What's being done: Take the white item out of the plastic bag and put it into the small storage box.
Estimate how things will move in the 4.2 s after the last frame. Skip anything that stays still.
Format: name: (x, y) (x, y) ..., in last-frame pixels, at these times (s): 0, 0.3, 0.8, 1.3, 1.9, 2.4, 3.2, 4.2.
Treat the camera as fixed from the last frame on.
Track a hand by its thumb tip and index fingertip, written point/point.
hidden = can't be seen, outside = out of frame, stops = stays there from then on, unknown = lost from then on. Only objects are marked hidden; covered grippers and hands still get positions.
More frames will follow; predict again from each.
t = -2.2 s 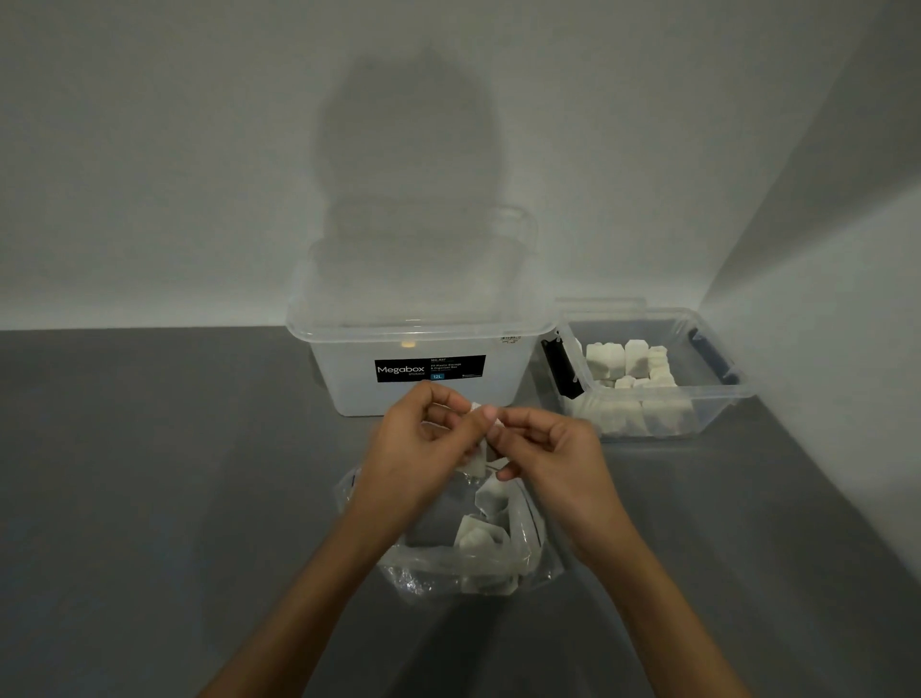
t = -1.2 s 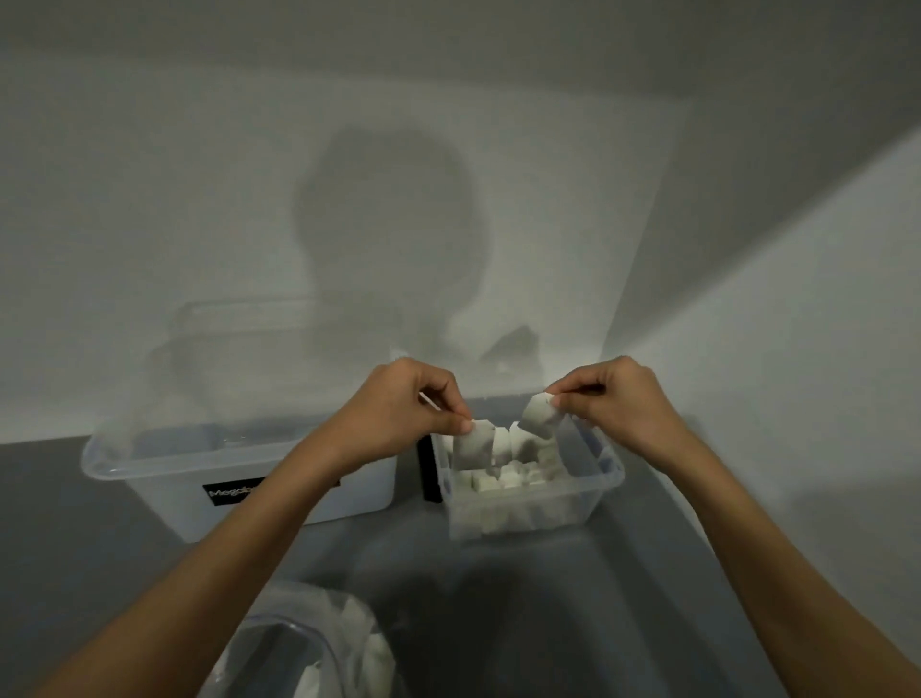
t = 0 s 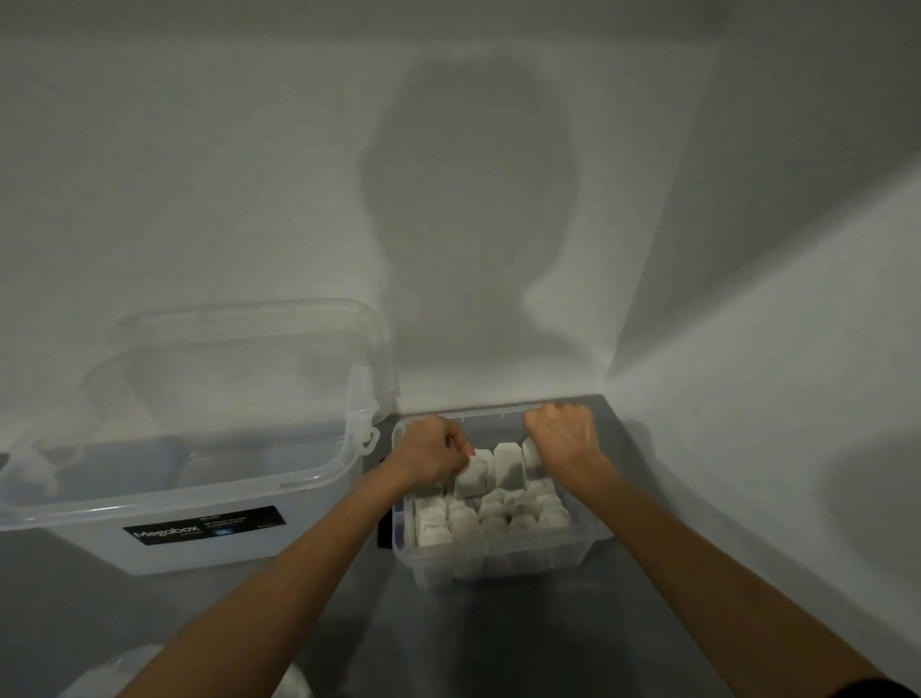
left hand: (461, 460)/(467, 459) (466, 460)/(475, 460) (460, 443)/(470, 449) (450, 446)/(453, 452) (415, 445)/(422, 440) outside outside outside
right hand: (545, 429)/(538, 425) (545, 436)/(538, 432) (485, 457)/(479, 452) (469, 475)/(468, 468) (460, 408)/(449, 406) (114, 697)/outside outside outside

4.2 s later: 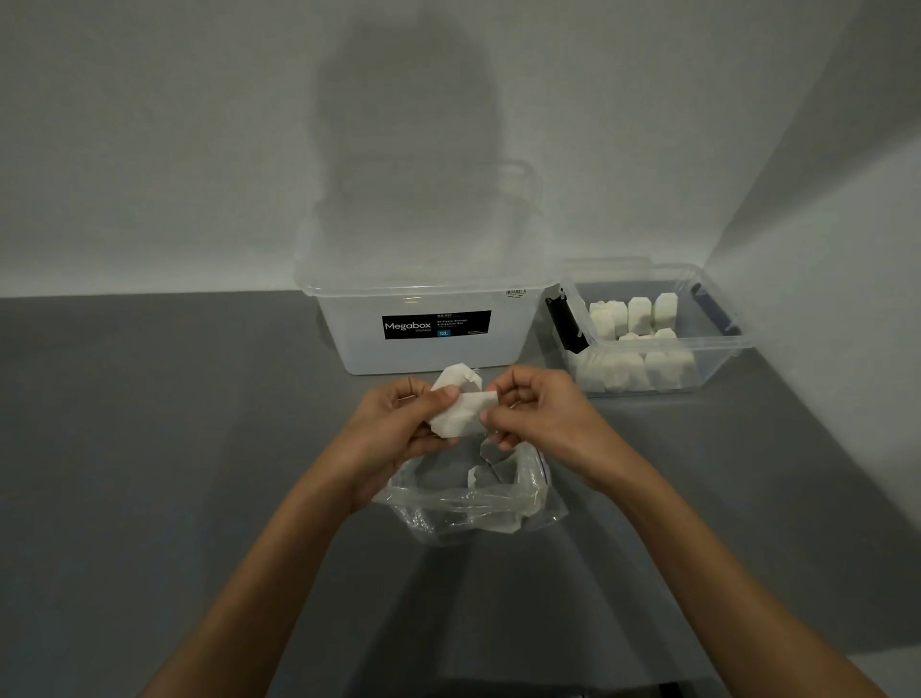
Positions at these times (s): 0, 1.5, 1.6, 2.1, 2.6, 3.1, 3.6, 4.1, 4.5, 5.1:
white tea bag: (455, 383) (452, 328) (474, 330) (636, 231) (642, 297) (620, 325) (619, 324) (633, 305) hidden hidden
white tea bag: (466, 413) (527, 338) (539, 330) (703, 233) (666, 301) (639, 322) (635, 324) (655, 310) hidden hidden
left hand: (454, 390)/(447, 400) (446, 310)/(453, 313) (469, 312)/(473, 309) (641, 214)/(639, 223) (641, 280)/(644, 282) (613, 308)/(614, 310) (615, 299)/(609, 301) (645, 258)/(644, 262) (532, 328)/(535, 333) (493, 481)/(483, 465)
right hand: (482, 418)/(484, 408) (525, 343)/(538, 292) (534, 340)/(534, 302) (704, 220)/(703, 226) (685, 274)/(668, 282) (658, 302)/(644, 308) (653, 302)/(644, 304) (670, 245)/(655, 248) (565, 328)/(552, 330) (508, 402)/(490, 397)

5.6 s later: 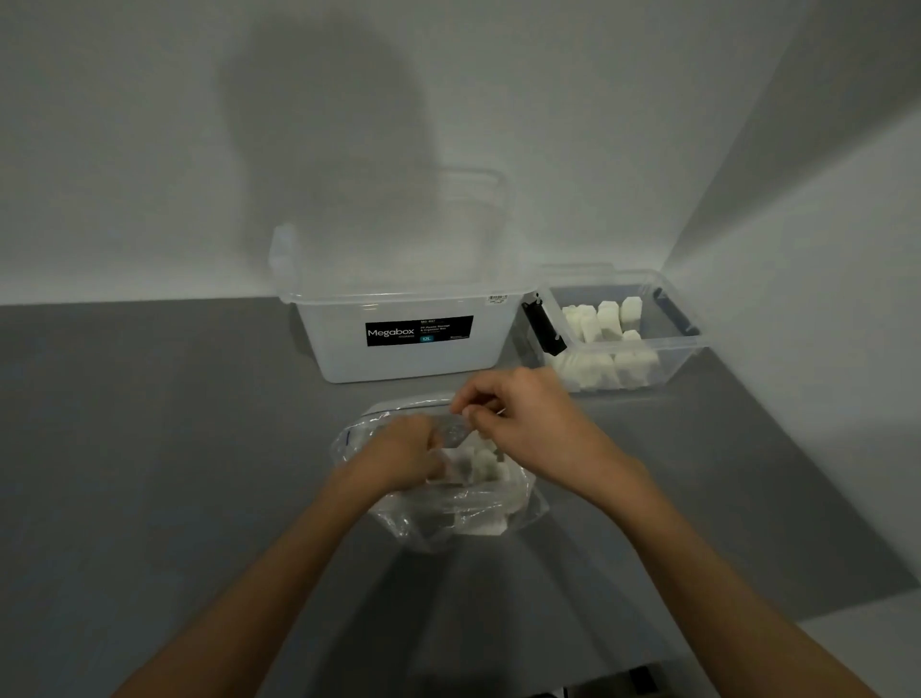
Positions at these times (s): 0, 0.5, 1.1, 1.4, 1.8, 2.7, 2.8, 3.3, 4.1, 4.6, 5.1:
white tea bag: (455, 463) (399, 440) (402, 415) (417, 371) (527, 282) (609, 329) (607, 330) (584, 316) (566, 319) (570, 318) hidden
white tea bag: hidden hidden hidden (475, 392) (631, 276) (645, 317) (642, 317) (625, 315) (577, 330) (595, 325) hidden
left hand: (444, 462)/(438, 455) (393, 443)/(390, 430) (404, 399)/(402, 397) (407, 351)/(412, 344) (541, 253)/(545, 251) (615, 315)/(610, 311) (612, 316)/(608, 312) (588, 303)/(586, 299) (562, 297)/(566, 292) (572, 295)/(571, 295) (558, 287)/(556, 280)
right hand: (470, 404)/(449, 407) (454, 454)/(451, 451) (451, 436)/(441, 434) (498, 379)/(485, 383) (646, 252)/(625, 254) (650, 290)/(637, 296) (647, 291)/(632, 296) (624, 279)/(613, 281) (568, 309)/(567, 313) (586, 292)/(580, 300) (585, 256)/(570, 253)

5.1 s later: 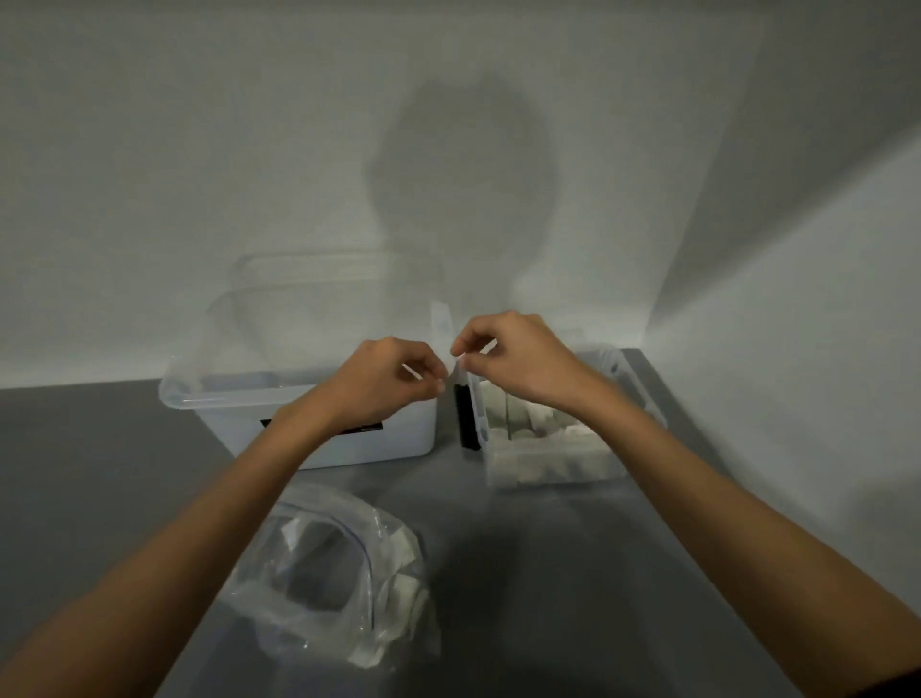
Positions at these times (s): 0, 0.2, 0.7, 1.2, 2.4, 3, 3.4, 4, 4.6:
white tea bag: hidden hidden hidden hidden (334, 541) (371, 501) (383, 514) (392, 523) (303, 520)
white tea bag: hidden hidden hidden hidden hidden hidden hidden (400, 579) (288, 522)
left hand: (442, 387)/(444, 377) (353, 424)/(362, 417) (307, 559)/(314, 554) (375, 569)/(377, 551) (331, 550)/(333, 530) (399, 615)/(403, 591) (404, 604)/(409, 579) (384, 569)/(393, 567) (293, 517)/(308, 513)
right hand: (463, 354)/(451, 350) (367, 399)/(355, 401) (311, 521)/(297, 518) (346, 560)/(351, 553) (326, 545)/(331, 537) (370, 501)/(372, 487) (390, 502)/(390, 492) (403, 504)/(395, 509) (317, 508)/(323, 495)

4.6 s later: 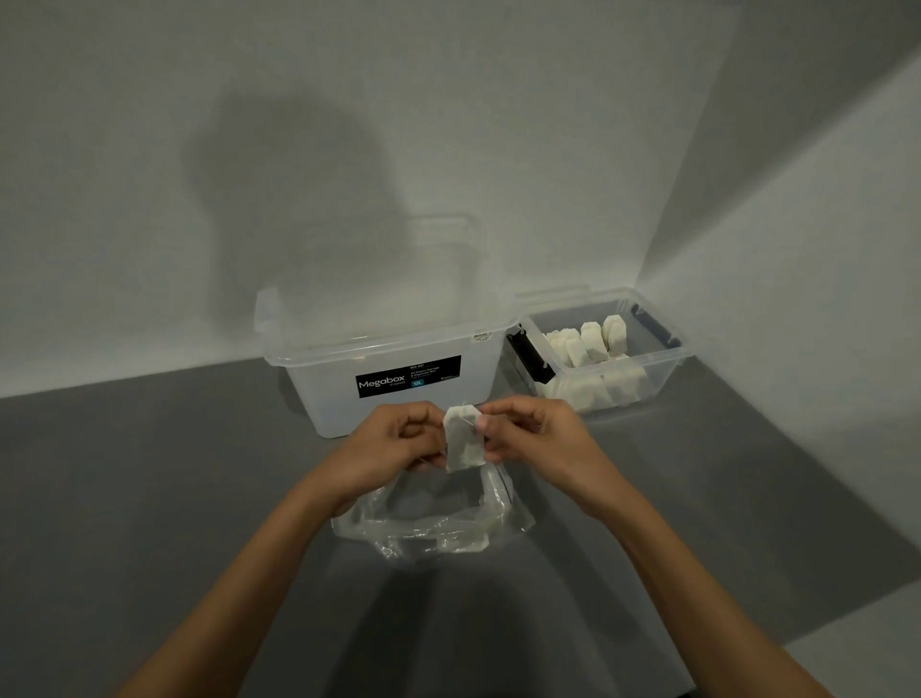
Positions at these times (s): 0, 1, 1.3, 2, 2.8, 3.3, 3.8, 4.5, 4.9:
white tea bag: (463, 438) (627, 324) (658, 289) (618, 342) (603, 341) hidden hidden hidden hidden
white tea bag: (445, 443) (552, 320) (605, 291) (587, 353) (582, 350) hidden hidden hidden hidden
white tea bag: hidden hidden hidden hidden hidden hidden hidden (470, 513) (447, 468)
left hand: (451, 438)/(460, 434) (547, 296)/(551, 292) (608, 263)/(607, 267) (580, 336)/(584, 337) (575, 327)/(570, 325) (547, 322)/(546, 320) (427, 490)/(449, 497) (466, 511)/(457, 508) (455, 463)/(440, 462)
right hand: (478, 423)/(472, 416) (620, 300)/(620, 297) (662, 271)/(658, 271) (620, 314)/(610, 323) (614, 312)/(594, 315) (557, 298)/(547, 302) (467, 441)/(458, 431) (470, 444)/(454, 431) (443, 451)/(446, 435)

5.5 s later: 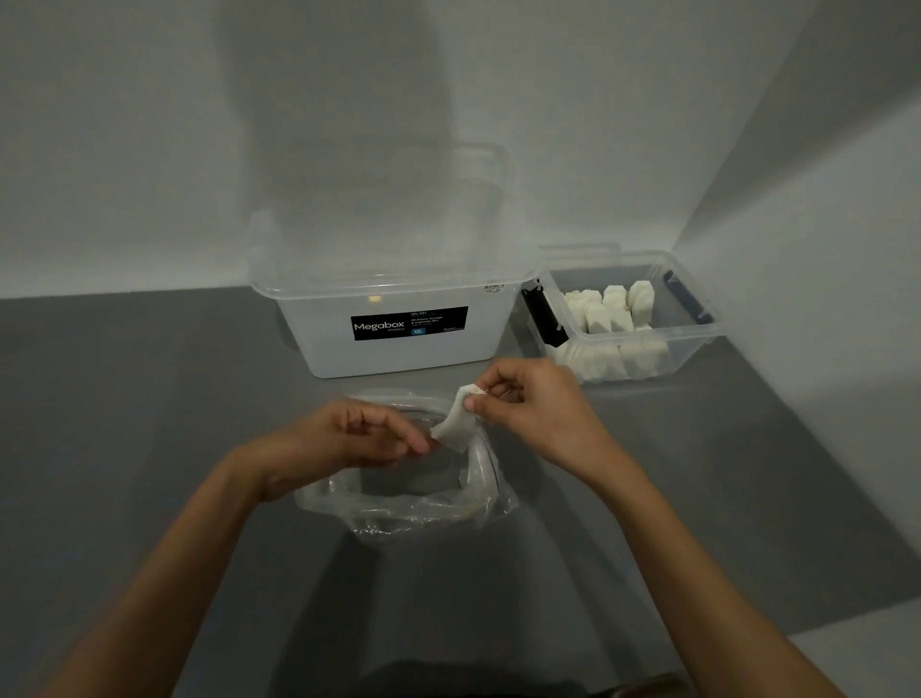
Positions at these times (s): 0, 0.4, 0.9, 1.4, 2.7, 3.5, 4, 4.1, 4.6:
white tea bag: (458, 419) (462, 428) (490, 441) (485, 427) (517, 347) (668, 255) (628, 286) (613, 303) (590, 318)
white tea bag: hidden hidden hidden (459, 455) (491, 372) (608, 251) (605, 280) (588, 297) (566, 319)
left hand: (405, 452)/(426, 449) (481, 478)/(474, 471) (489, 474)/(491, 459) (446, 460)/(440, 446) (489, 368)/(494, 314) (586, 233)/(595, 229) (603, 253)/(598, 255) (584, 269)/(581, 273) (556, 293)/(553, 295)
right hand: (465, 401)/(472, 398) (466, 417)/(470, 411) (498, 421)/(495, 421) (500, 406)/(499, 409) (502, 364)/(496, 346) (687, 246)/(678, 214) (642, 267)/(626, 270) (625, 283)/(606, 285) (589, 294)/(581, 294)

